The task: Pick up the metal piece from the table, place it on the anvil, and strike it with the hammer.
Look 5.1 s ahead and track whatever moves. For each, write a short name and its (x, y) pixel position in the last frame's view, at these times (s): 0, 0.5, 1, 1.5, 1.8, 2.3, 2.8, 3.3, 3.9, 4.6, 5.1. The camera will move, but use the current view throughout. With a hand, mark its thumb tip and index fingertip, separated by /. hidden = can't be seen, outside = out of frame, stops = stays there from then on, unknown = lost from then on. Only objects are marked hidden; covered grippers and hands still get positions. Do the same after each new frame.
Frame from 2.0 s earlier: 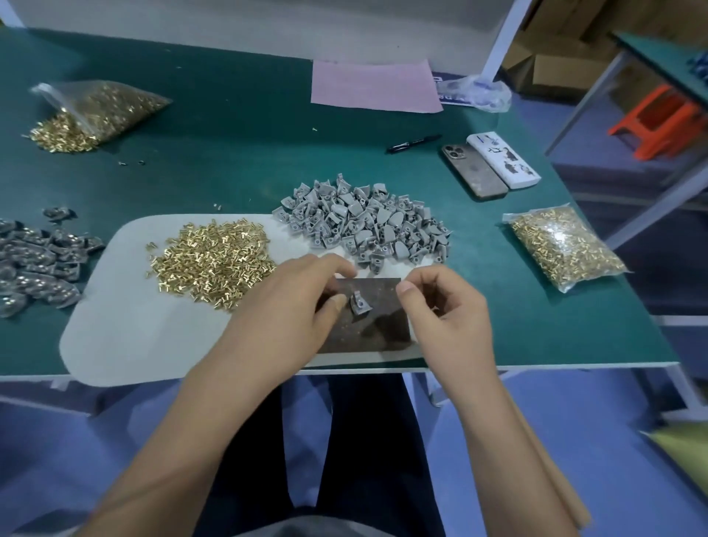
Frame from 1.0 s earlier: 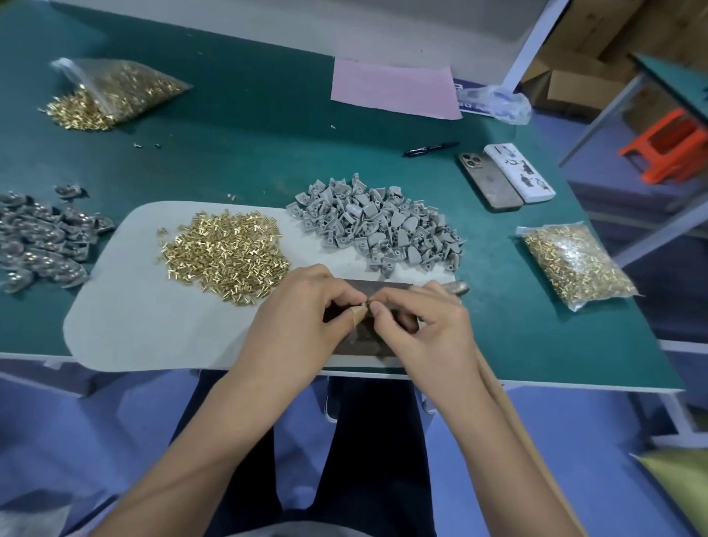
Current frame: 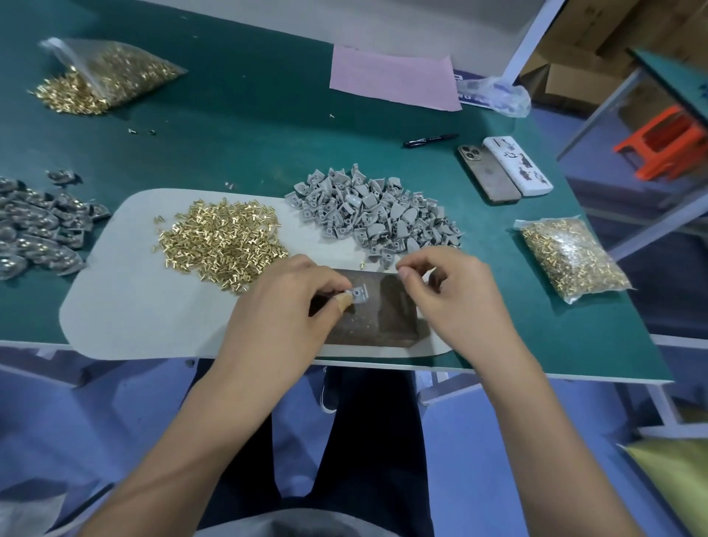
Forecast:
hammer with wooden handle: (458, 280) (458, 280) (458, 280) (458, 280) (458, 280) (458, 280) (458, 280) (453, 274) (446, 266) (402, 278) (395, 279)
small gray metal piece: (358, 295) (342, 269) (339, 266) (362, 297) (358, 297) (356, 296) (359, 301) (365, 300) (374, 299) (371, 302) (366, 300)
left hand: (348, 292)/(350, 288) (330, 268)/(329, 264) (324, 267)/(329, 259) (355, 294)/(356, 287) (354, 298)/(356, 290) (356, 299)/(359, 292) (356, 297)/(357, 290) (359, 295)/(357, 294) (367, 293)/(365, 291) (370, 289)/(366, 279) (364, 291)/(361, 284)
right hand: (406, 272)/(400, 275) (351, 250)/(369, 263) (361, 223)/(357, 226) (384, 292)/(381, 283) (366, 299)/(360, 299) (368, 296)/(365, 302) (369, 292)/(362, 303) (425, 276)/(421, 280) (458, 288)/(444, 284) (412, 294)/(404, 317) (406, 294)/(407, 325)

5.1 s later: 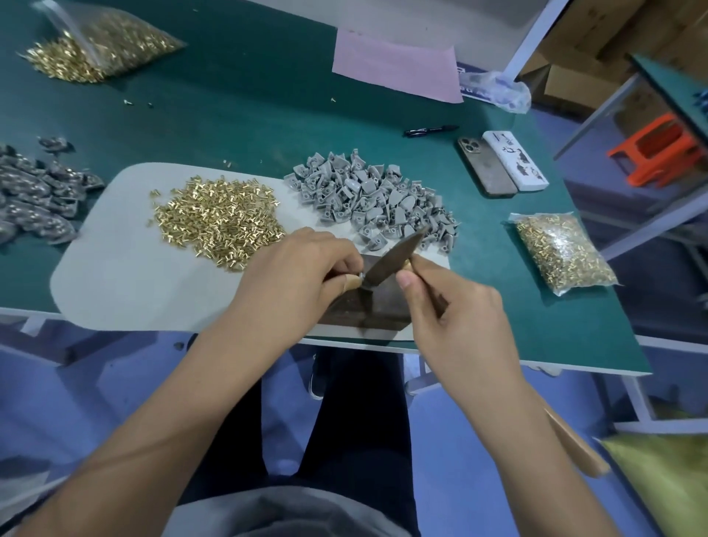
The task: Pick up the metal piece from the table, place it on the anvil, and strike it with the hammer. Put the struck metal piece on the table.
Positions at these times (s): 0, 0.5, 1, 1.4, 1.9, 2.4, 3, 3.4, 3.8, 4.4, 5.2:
hammer with wooden handle: (393, 260) (402, 258) (401, 262) (401, 264) (414, 257) (439, 249) (423, 250) (458, 242) (492, 236) (442, 268) (442, 271)
small gray metal piece: (363, 281) (368, 284) (367, 285) (367, 287) (369, 286) (368, 287) (368, 286) (369, 287) (369, 287) (370, 273) (134, 269)
left hand: (361, 272)/(358, 265) (361, 273)/(360, 268) (365, 272)/(363, 268) (368, 274)/(362, 265) (366, 271)/(361, 263) (365, 270)/(362, 263) (364, 270)/(362, 262) (363, 270)/(363, 261) (365, 270)/(361, 265) (358, 271)/(358, 268) (115, 274)/(116, 267)
right hand: (403, 275)/(403, 304) (416, 275)/(415, 260) (418, 274)/(410, 262) (413, 280)/(410, 263) (422, 277)/(412, 272) (443, 269)/(430, 283) (430, 268)/(421, 278) (448, 266)/(436, 290) (482, 261)/(469, 296) (464, 302)/(452, 269) (144, 266)/(129, 264)

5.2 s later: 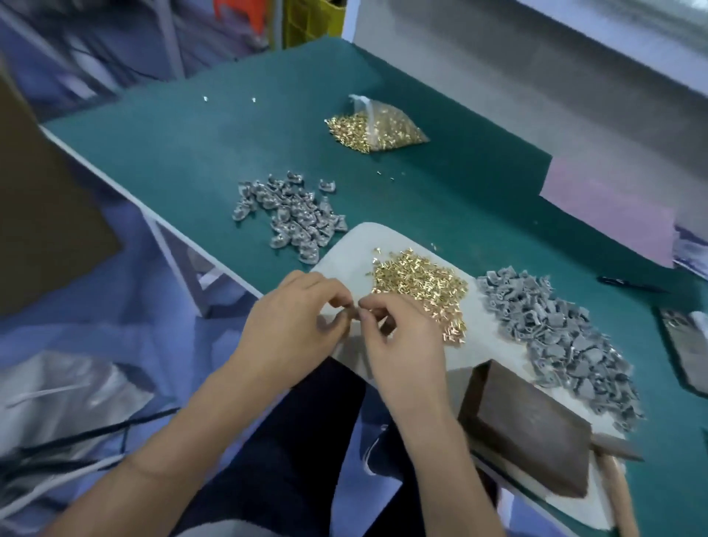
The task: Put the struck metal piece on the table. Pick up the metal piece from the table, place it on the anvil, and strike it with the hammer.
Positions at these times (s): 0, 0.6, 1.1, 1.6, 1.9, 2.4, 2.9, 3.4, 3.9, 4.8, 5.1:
small gray metal piece: (355, 310) (308, 257) stops
small gray metal piece: hidden hidden hidden hidden hidden hidden hidden hidden (533, 317) (549, 425) (554, 426)
left hand: (347, 311)/(348, 305) (301, 254)/(289, 257) (405, 332)/(407, 318) (466, 344)/(465, 325) (470, 332)/(469, 326) (475, 325)/(463, 325) (487, 319)/(473, 324) (558, 337)/(540, 361) (533, 315)/(546, 307) (560, 412)/(557, 403) (567, 434)/(550, 409)
right hand: (365, 313)/(357, 306) (318, 254)/(318, 254) (434, 296)/(431, 299) (511, 351)/(505, 350) (511, 352)/(506, 350) (512, 351)/(509, 351) (546, 352)/(542, 351) (547, 352)/(556, 345) (612, 366)/(588, 369) (593, 442)/(588, 445) (569, 454)/(568, 448)

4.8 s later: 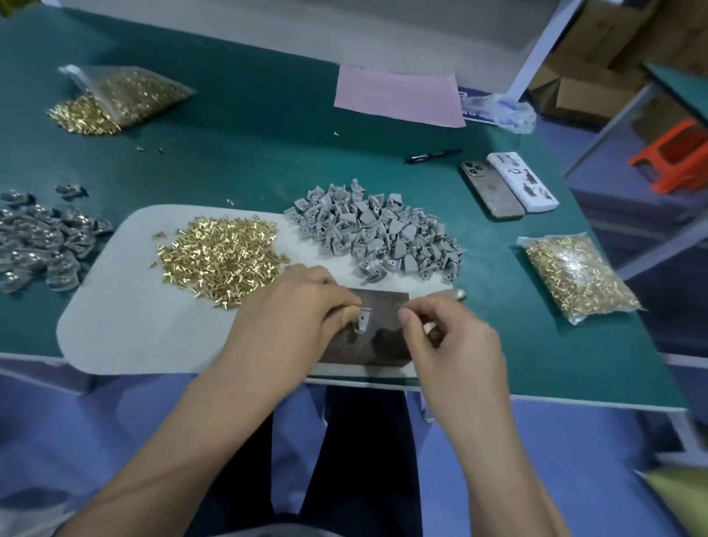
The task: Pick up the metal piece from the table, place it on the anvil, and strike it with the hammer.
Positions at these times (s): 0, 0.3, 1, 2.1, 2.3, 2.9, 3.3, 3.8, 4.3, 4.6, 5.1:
hammer with wooden handle: (451, 296) (451, 296) (451, 296) (451, 296) (451, 296) (448, 277) (395, 295) (400, 290) (434, 275) (457, 274) (453, 311)
left hand: (361, 303)/(365, 295) (369, 320)/(353, 305) (351, 317)/(351, 309) (352, 321)/(354, 314) (354, 321)/(353, 317) (361, 318)/(358, 315) (363, 312)/(360, 305) (362, 312)/(362, 303) (361, 315)/(362, 308) stops
right hand: (404, 312)/(402, 316) (390, 333)/(389, 328) (366, 319)/(361, 317) (369, 317)/(364, 322) (400, 308)/(400, 292) (463, 308)/(459, 326) (420, 318)/(423, 290) (418, 322)/(416, 295) (436, 315)/(430, 290) (456, 318)/(454, 288) (472, 370)/(464, 318)

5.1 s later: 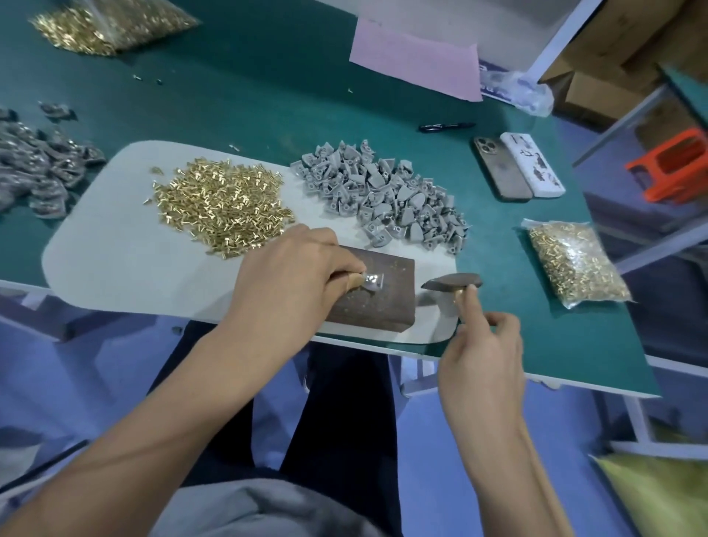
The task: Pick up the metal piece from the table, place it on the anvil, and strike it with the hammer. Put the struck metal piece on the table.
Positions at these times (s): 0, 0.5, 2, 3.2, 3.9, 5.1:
small gray metal piece: (373, 282) (317, 260) hidden hidden hidden hidden
left hand: (363, 276)/(366, 267) (305, 262)/(312, 256) (143, 267)/(157, 237) (208, 264)/(210, 256) (248, 253)/(252, 253) (393, 228)/(387, 210)
right hand: (467, 341)/(464, 290) (334, 264)/(327, 255) (162, 188)/(158, 191) (298, 223)/(292, 224) (301, 218)/(292, 216) (436, 264)/(431, 263)

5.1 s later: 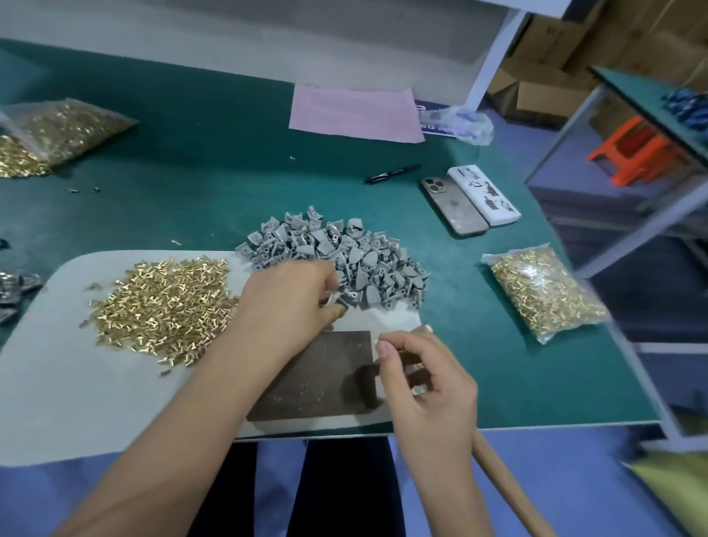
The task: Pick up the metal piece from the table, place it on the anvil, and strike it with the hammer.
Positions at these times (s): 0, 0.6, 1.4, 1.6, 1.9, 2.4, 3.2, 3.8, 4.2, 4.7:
hammer with wooden handle: (420, 333) (420, 333) (420, 333) (420, 333) hidden hidden (351, 333) (338, 331) (368, 302) (343, 338)
small gray metal piece: (335, 299) (341, 299) (306, 368) (305, 368) (304, 362) (312, 368) stops
left hand: (345, 300)/(336, 282) (350, 300)/(349, 291) (303, 368)/(305, 357) (303, 368)/(304, 359) (303, 369)/(301, 359) (303, 366)/(302, 360) (309, 361)/(305, 354) (308, 361)/(307, 349) stops
right hand: (386, 343)/(380, 342) (380, 351)/(374, 352) (314, 366)/(313, 362) (315, 363)/(317, 363) (319, 376)/(320, 373) (323, 355)/(320, 347) (364, 357)/(366, 386) (347, 357)/(355, 346) (372, 350)/(371, 332) (353, 372)/(357, 347)

